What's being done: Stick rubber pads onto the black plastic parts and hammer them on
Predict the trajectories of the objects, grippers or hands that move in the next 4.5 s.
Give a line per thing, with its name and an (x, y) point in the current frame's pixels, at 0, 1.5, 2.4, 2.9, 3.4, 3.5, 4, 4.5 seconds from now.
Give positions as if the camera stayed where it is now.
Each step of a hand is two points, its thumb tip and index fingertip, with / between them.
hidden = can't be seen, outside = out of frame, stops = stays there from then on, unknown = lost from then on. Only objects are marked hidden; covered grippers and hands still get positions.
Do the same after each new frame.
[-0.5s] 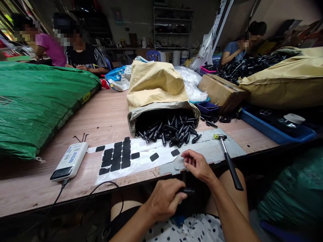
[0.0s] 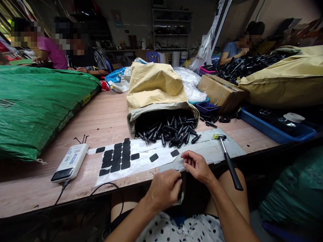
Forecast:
small hammer with yellow tip and black handle: (227, 157) (235, 154) (192, 165) (194, 167) (226, 155) stops
left hand: (177, 178)/(179, 177) (175, 159)/(177, 154) (176, 158)/(177, 154) (176, 158)/(177, 154) (177, 157)/(177, 153) (177, 157)/(177, 152) (177, 156)/(178, 153) (173, 156)/(176, 155)
right hand: (185, 165)/(181, 159) (230, 150)/(229, 145) (187, 163)/(182, 150) (192, 162)/(186, 151) (220, 148)/(219, 141) (209, 147)/(208, 141) (181, 156)/(183, 158) (178, 153)/(181, 160)

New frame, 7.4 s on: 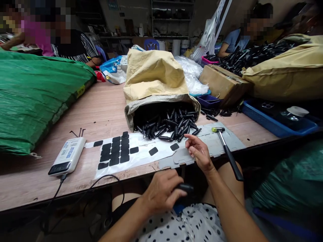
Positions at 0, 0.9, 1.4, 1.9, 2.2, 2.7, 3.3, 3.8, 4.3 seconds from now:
small hammer with yellow tip and black handle: (226, 149) (226, 149) (227, 150) (214, 155) (202, 160) (202, 164) (226, 148) stops
left hand: (183, 187)/(181, 184) (169, 152)/(171, 146) (177, 152)/(176, 148) (178, 152)/(177, 148) (178, 152)/(177, 149) (178, 151)/(178, 148) (179, 151)/(177, 147) (178, 148)/(175, 147) (180, 149)/(179, 145)
right hand: (191, 148)/(185, 135) (189, 147)/(185, 141) (221, 141)/(227, 139) unknown

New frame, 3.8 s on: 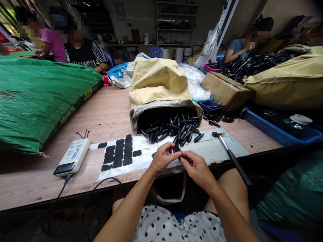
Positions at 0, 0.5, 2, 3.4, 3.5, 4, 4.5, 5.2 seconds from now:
black tapered plastic part: (176, 149) (178, 150) (183, 155) (182, 155) (182, 156) (180, 156) (186, 171) hidden
left hand: (181, 153)/(177, 151) (182, 154)/(182, 149) (181, 156)/(182, 154) (178, 157)/(183, 155) (178, 158)/(183, 155) (179, 157)/(182, 156) (185, 175)/(186, 171) (174, 174)/(177, 173)
right hand: (182, 158)/(178, 156) (187, 153)/(184, 147) (185, 160)/(183, 157) (181, 159)/(183, 159) (181, 159)/(182, 157) (184, 156)/(185, 160) (198, 155)/(190, 159) (191, 156)/(192, 161)

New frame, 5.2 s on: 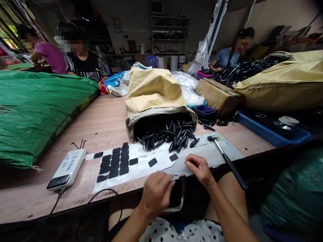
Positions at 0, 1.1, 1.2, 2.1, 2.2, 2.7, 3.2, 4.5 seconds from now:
small hammer with yellow tip and black handle: (225, 158) (225, 158) (225, 158) (225, 158) (225, 158) (225, 158) (225, 158) (209, 176)
left hand: (171, 182)/(173, 181) (158, 161)/(157, 166) (159, 161)/(156, 166) (160, 164)/(157, 169) (160, 166)/(157, 169) (156, 162)/(154, 164) (148, 146)/(147, 145) (177, 168)/(175, 163)
right hand: (187, 163)/(188, 167) (184, 163)/(192, 170) (183, 163)/(192, 170) (183, 160)/(191, 168) (183, 160)/(191, 168) (183, 162)/(190, 169) (185, 162)/(192, 169) (203, 173)/(201, 161)

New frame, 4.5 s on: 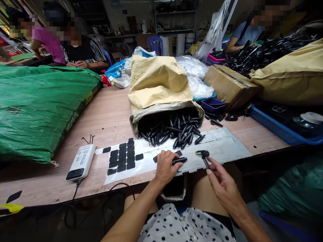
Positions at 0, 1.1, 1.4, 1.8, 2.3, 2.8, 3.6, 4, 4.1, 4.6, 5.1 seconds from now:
small hammer with yellow tip and black handle: (212, 175) (204, 177) (201, 176) (203, 172) (198, 175) (201, 175) (232, 157) stops
left hand: (181, 164)/(179, 159) (180, 164)/(179, 160) (180, 162)/(180, 159) (180, 162)/(180, 158) (179, 163)/(178, 159) (179, 163)/(179, 159) (177, 158)/(178, 159) stops
right hand: (207, 172)/(205, 159) (200, 172)/(197, 160) (198, 173)/(194, 160) (200, 169)/(194, 157) (195, 173)/(188, 160) (196, 172)/(191, 159) (217, 149)/(216, 141) (183, 162)/(186, 163) (183, 162)/(187, 165) (182, 161)/(184, 167) (183, 165)/(184, 164)

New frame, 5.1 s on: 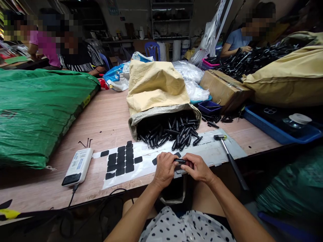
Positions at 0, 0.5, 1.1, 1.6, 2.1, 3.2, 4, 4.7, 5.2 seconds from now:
small hammer with yellow tip and black handle: (231, 158) (231, 158) (231, 158) (231, 158) (231, 158) (230, 156) (205, 176) (204, 178) (228, 158)
left hand: (176, 161)/(179, 161) (178, 164)/(179, 159) (176, 165)/(179, 161) (179, 165)/(181, 161) (173, 201)/(177, 188) (177, 164)/(178, 161) (183, 163)/(183, 158) (182, 161)/(183, 158) (182, 159)/(183, 159)
right hand: (182, 167)/(183, 166) (182, 162)/(183, 164) (181, 161)/(183, 166) (189, 156)/(194, 160) (194, 153)/(199, 159) (213, 144)/(214, 140) (203, 173)/(196, 159) (204, 174)/(194, 161) (222, 151)/(217, 144)

